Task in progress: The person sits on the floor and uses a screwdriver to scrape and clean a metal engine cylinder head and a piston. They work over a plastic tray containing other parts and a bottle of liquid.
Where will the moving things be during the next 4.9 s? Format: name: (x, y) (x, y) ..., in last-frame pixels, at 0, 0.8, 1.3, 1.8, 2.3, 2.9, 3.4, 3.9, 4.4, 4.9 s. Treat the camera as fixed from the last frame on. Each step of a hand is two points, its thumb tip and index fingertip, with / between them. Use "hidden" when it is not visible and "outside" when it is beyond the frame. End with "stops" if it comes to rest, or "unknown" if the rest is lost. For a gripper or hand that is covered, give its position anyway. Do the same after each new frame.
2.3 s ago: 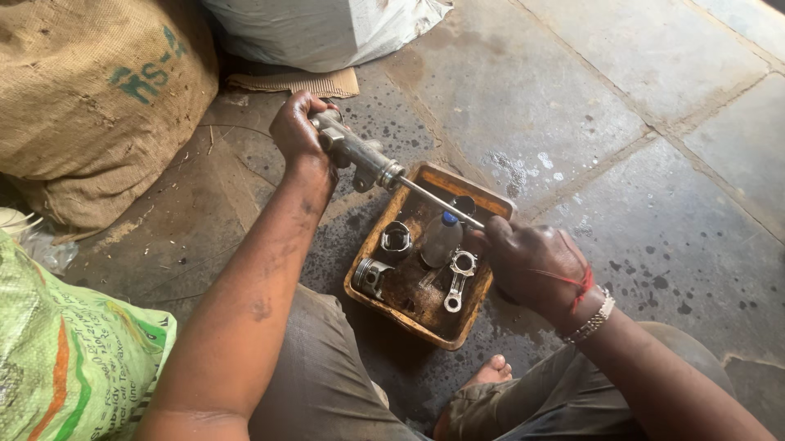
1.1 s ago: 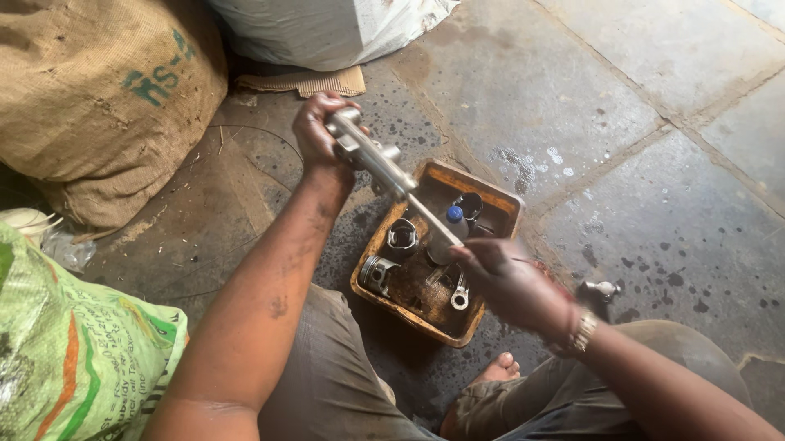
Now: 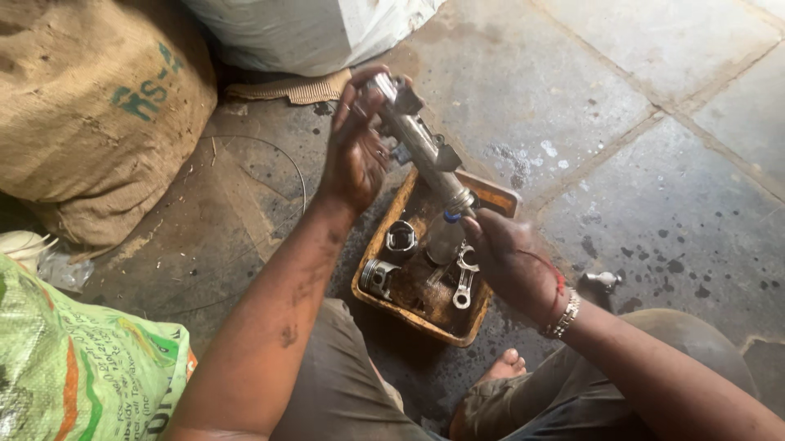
grey metal cylinder housing: (421, 142) (352, 156) (309, 155) (358, 171) (366, 197) (378, 178) (377, 183) (383, 198) (364, 173) (395, 205)
long screwdriver with broken yellow handle: (471, 218) (444, 242) (559, 192) (522, 227) (533, 240) (515, 194) (541, 215) (502, 221) (542, 201) (539, 227)
left hand: (377, 98)/(386, 74) (274, 82)/(312, 90) (245, 90)/(271, 91) (315, 99)/(335, 104) (411, 149)/(395, 151) (336, 86)/(371, 102) (369, 107)/(375, 118) (390, 134)/(392, 142) (322, 89)/(355, 120) (417, 146)/(416, 148)
right hand: (468, 224)/(475, 238) (444, 257)/(457, 267) (569, 199)/(579, 216) (512, 236)/(546, 248) (531, 253)/(586, 280) (524, 199)/(538, 227) (543, 211)/(568, 235) (508, 226)/(526, 252) (545, 205)/(555, 217) (542, 231)/(579, 251)

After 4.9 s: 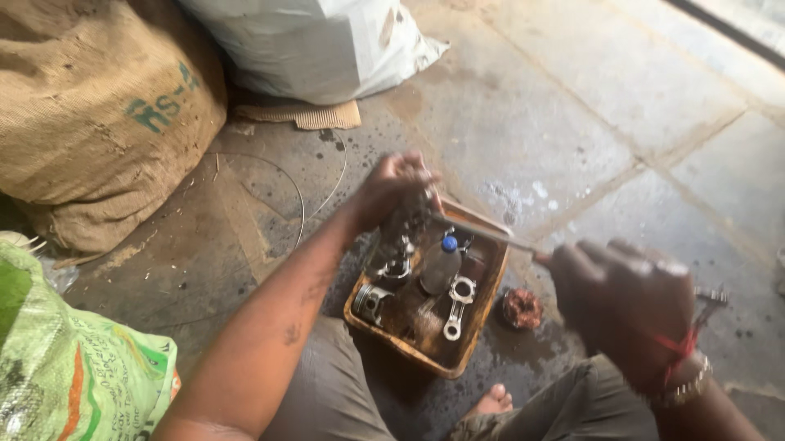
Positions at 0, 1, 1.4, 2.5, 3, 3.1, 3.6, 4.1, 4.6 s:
grey metal cylinder housing: (405, 227) (436, 289) (428, 256) (426, 251) (415, 238) (415, 240) (422, 242) (424, 239) (423, 247)
long screwdriver with broken yellow handle: (540, 254) (574, 301) (569, 275) (560, 320) (571, 324) (571, 327) (561, 341) (559, 365) (565, 365)
left hand: (429, 174)/(427, 175) (442, 223)/(452, 234) (413, 180)/(436, 193) (429, 180)/(436, 183) (404, 160)/(422, 172) (405, 162)/(423, 173) (414, 166)/(428, 176) (414, 170)/(421, 175) (413, 176)/(426, 183)
right hand: (542, 257)/(576, 278) (571, 310)/(589, 313) (577, 284)/(568, 292) (551, 315)/(575, 335) (560, 336)/(597, 357) (558, 336)/(599, 361) (547, 346)/(583, 371) (545, 369)/(578, 394) (554, 372)/(591, 398)

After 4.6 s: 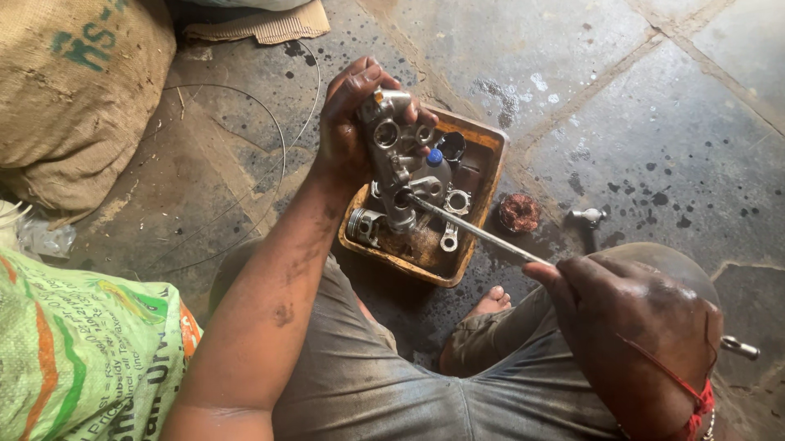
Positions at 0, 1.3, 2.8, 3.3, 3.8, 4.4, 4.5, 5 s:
grey metal cylinder housing: (392, 162) (367, 151) (373, 160) (430, 306) (441, 225) (422, 166) (416, 150) (449, 113)
long screwdriver with broken yellow handle: (548, 266) (570, 212) (557, 197) (648, 151) (604, 155) (461, 165) (473, 203) (495, 150)
left hand: (371, 76)/(388, 86) (323, 46)/(357, 65) (358, 57)/(356, 66) (399, 188)/(443, 210) (404, 139)/(449, 111) (392, 68)/(362, 77) (390, 77)/(359, 81) (418, 140)/(393, 48)
right hand: (536, 275)/(573, 295) (591, 223)/(580, 221) (573, 198)/(570, 212) (673, 163)/(639, 196) (639, 150)/(598, 177) (445, 218)/(444, 181) (450, 223)/(446, 184) (482, 165)/(478, 169)

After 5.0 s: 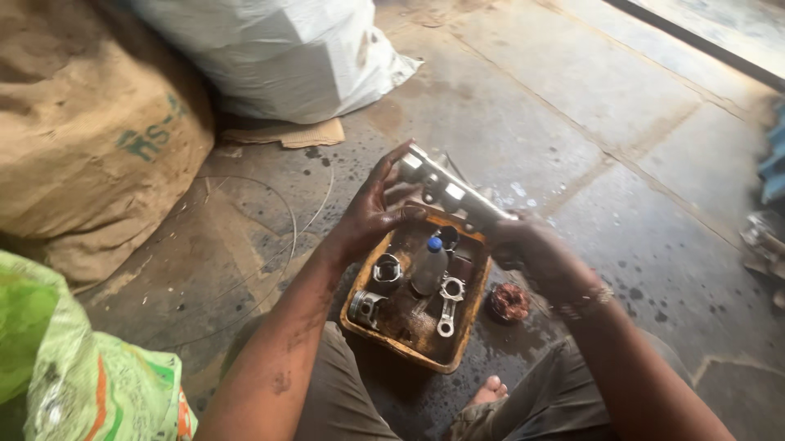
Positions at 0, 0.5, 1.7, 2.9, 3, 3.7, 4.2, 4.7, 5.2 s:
grey metal cylinder housing: (454, 194) (462, 204) (462, 215) (439, 190) (439, 189) (439, 190) (446, 191) (473, 208) (460, 209)
long screwdriver with broken yellow handle: (493, 224) (505, 291) (483, 245) (574, 302) (571, 297) (578, 296) (591, 257) (570, 259) (525, 271)
left hand: (430, 216)/(408, 144) (437, 194)/(428, 146) (462, 232)/(446, 158) (446, 210)/(424, 153) (447, 210)/(427, 157) (445, 208)/(424, 152) (444, 213)/(428, 150) (477, 243)/(456, 178) (460, 231)/(442, 184)
right hand: (483, 237)/(480, 240) (499, 260)/(472, 269) (491, 264)/(473, 250) (598, 349)/(567, 346) (583, 325)/(583, 311) (573, 319)/(582, 297) (600, 281)/(576, 307) (519, 274)/(520, 258) (509, 270)/(487, 232)

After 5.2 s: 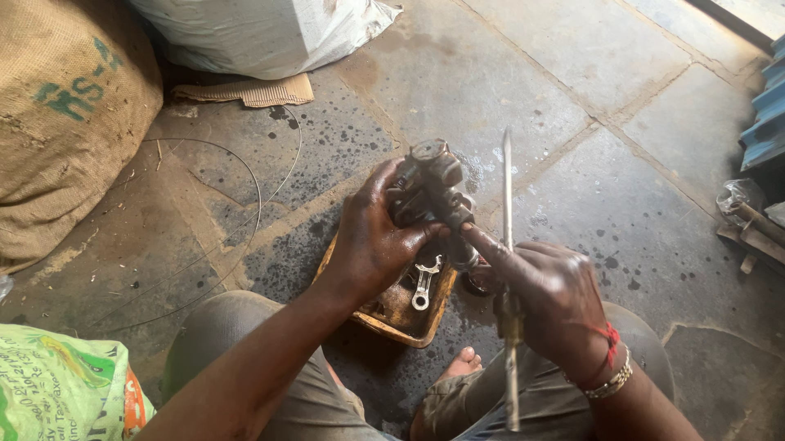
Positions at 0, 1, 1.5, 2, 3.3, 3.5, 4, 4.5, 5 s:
grey metal cylinder housing: (442, 200) (454, 213) (416, 170) (413, 171) (387, 176) (369, 170) (363, 179) (379, 177) (401, 181)
long screwdriver with broken yellow handle: (509, 269) (602, 274) (550, 353) (613, 314) (471, 299) (422, 299) (405, 316) (385, 311) (403, 314)
left hand: (441, 225)/(422, 171) (452, 240)/(429, 168) (422, 194)/(406, 142) (426, 205)/(406, 150) (400, 175)/(389, 175) (387, 162)/(367, 165) (377, 166)/(362, 168) (370, 160)/(360, 176) (413, 198)/(380, 177)
right hand: (491, 267)/(470, 225) (600, 343)/(566, 338) (538, 386)/(536, 364) (600, 350)/(588, 357) (459, 314)/(476, 327) (419, 325)/(432, 331) (387, 342)/(402, 333) (388, 339)/(401, 341) (406, 338)/(415, 337)

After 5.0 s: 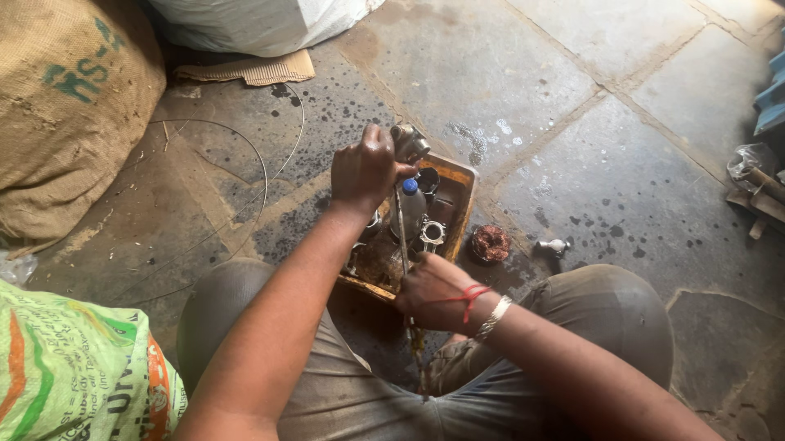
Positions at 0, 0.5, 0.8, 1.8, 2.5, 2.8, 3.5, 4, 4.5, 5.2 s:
grey metal cylinder housing: (402, 153) (392, 159) (400, 152) (398, 144) (387, 131) (390, 134) (406, 141) (419, 152) (405, 137) (405, 142)
long screwdriver with broken yellow handle: (407, 282) (537, 222) (490, 183) (470, 215) (498, 275) (500, 280) (493, 285) (502, 294) (498, 285) (494, 287)
left hand: (415, 169)/(382, 149) (412, 136)/(393, 132) (411, 123)/(397, 122) (421, 136)/(387, 139) (410, 126)/(386, 116) (423, 141)/(398, 121) (433, 150)/(396, 137) (443, 157)/(406, 147) (431, 147)/(393, 143) (429, 150)/(392, 142)
right hand: (410, 305)/(419, 304) (509, 227)/(507, 239) (477, 197)/(489, 181) (445, 209)/(444, 190) (466, 201)/(456, 228) (460, 205)/(460, 232) (449, 212)/(449, 239) (443, 221)/(447, 249) (449, 208)/(450, 231) (448, 206)/(444, 231)

